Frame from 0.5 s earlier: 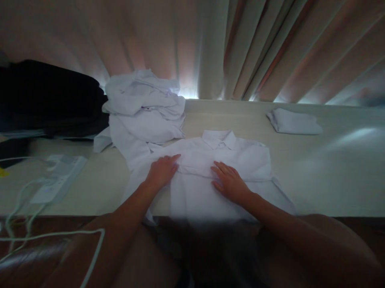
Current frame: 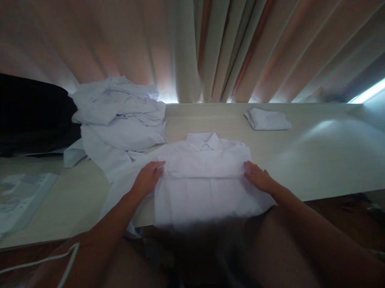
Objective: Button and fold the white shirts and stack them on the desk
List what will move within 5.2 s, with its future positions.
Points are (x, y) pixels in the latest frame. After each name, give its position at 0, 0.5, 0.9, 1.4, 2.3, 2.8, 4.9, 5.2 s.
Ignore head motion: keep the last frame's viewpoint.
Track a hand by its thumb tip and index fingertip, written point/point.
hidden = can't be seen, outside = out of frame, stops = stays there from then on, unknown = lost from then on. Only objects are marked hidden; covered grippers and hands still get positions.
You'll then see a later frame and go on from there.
white long-sleeved collared shirt: (208, 181) (208, 180) (209, 179) (210, 179) (208, 180) (209, 183) (202, 190) (202, 189)
left hand: (162, 168)/(165, 162) (161, 170)/(161, 159) (163, 172)/(159, 159) (164, 169)/(163, 162) (171, 179)/(175, 170) (117, 193)/(114, 189) unknown
right hand: (246, 170)/(245, 163) (241, 149)/(242, 149) (242, 148)/(242, 147) (245, 142)/(248, 141) (225, 171)/(226, 157) (202, 180)/(202, 163) (129, 217)/(106, 201) (148, 188)/(141, 176)

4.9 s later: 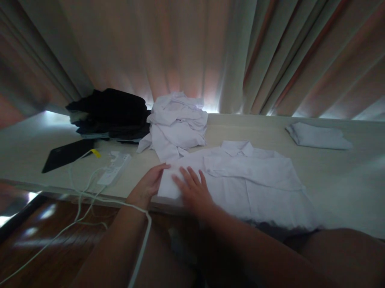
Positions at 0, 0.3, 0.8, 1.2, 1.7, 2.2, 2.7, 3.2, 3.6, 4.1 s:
white long-sleeved collared shirt: (245, 186) (248, 183) (242, 183) (247, 184) (246, 183) (244, 186) (240, 185) (236, 184) (238, 182) (240, 178)
right hand: (183, 194)/(173, 177) (203, 174)/(197, 164) (272, 160)/(261, 152) (300, 155)/(281, 148) (318, 159)/(299, 153) (295, 171)/(299, 163) (271, 174)/(274, 165) (266, 178)/(266, 168) (267, 169)/(268, 160) (265, 151)/(265, 144)

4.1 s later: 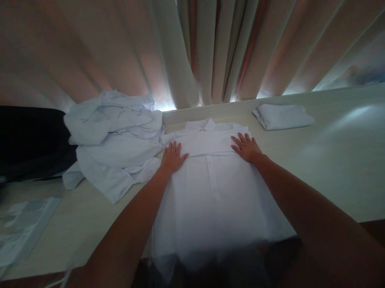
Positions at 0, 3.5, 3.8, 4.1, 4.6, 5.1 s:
white long-sleeved collared shirt: (212, 184) hidden (228, 207) (217, 172) (213, 165) (213, 168)

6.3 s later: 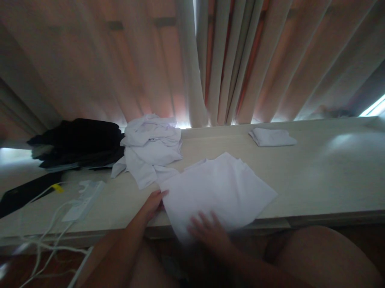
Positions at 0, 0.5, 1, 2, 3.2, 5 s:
white long-sleeved collared shirt: (214, 194) (212, 202) (210, 199) (202, 209) (233, 191) (221, 197)
left hand: (171, 190)/(171, 193) (169, 190)/(169, 192) (169, 189)/(167, 194) (160, 183)/(153, 171) (232, 151)/(230, 150) (206, 204)/(210, 192)
right hand: (200, 234)/(189, 229) (203, 253)/(190, 241) (199, 259)/(192, 246) (203, 270)/(208, 250) (259, 192)/(263, 207) (239, 191)/(239, 190)

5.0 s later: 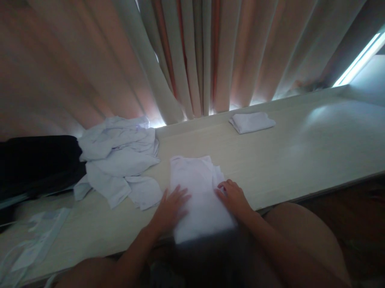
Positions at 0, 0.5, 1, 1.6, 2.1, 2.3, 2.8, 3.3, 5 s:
white long-sleeved collared shirt: (200, 200) (198, 202) (200, 202) (199, 201) (204, 204) (209, 200) (206, 197) (204, 199) (197, 190)
left hand: (184, 212)/(188, 197) (182, 242)/(176, 232) (171, 238)/(172, 217) (173, 236)/(183, 214) (193, 210)/(192, 195) (212, 222)/(206, 196) (200, 226)/(206, 209) (195, 231)/(203, 211) (177, 186)/(178, 192)
right hand: (218, 190)/(219, 188) (209, 187)/(212, 189) (216, 184)/(218, 187) (211, 208)/(208, 191) (192, 195)/(186, 186) (183, 188)/(176, 180) (194, 170)/(189, 166) (233, 217)/(212, 202) (218, 183)/(221, 195)

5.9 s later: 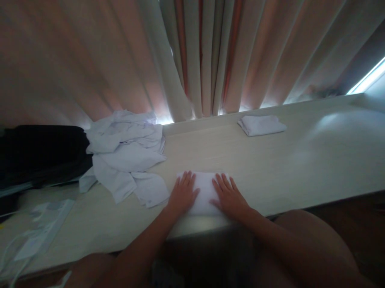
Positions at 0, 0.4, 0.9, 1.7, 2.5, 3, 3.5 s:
white long-sleeved collared shirt: (205, 194) (204, 194) (206, 198) (239, 217) hidden hidden (267, 119)
left hand: (198, 190)/(195, 176) (197, 191)/(194, 177) (197, 194)/(194, 180) (218, 227)/(219, 229) (190, 189)/(190, 181) stops
right hand: (211, 199)/(212, 180) (212, 203)/(215, 183) (219, 227)/(216, 216) (243, 246)/(228, 221) unknown

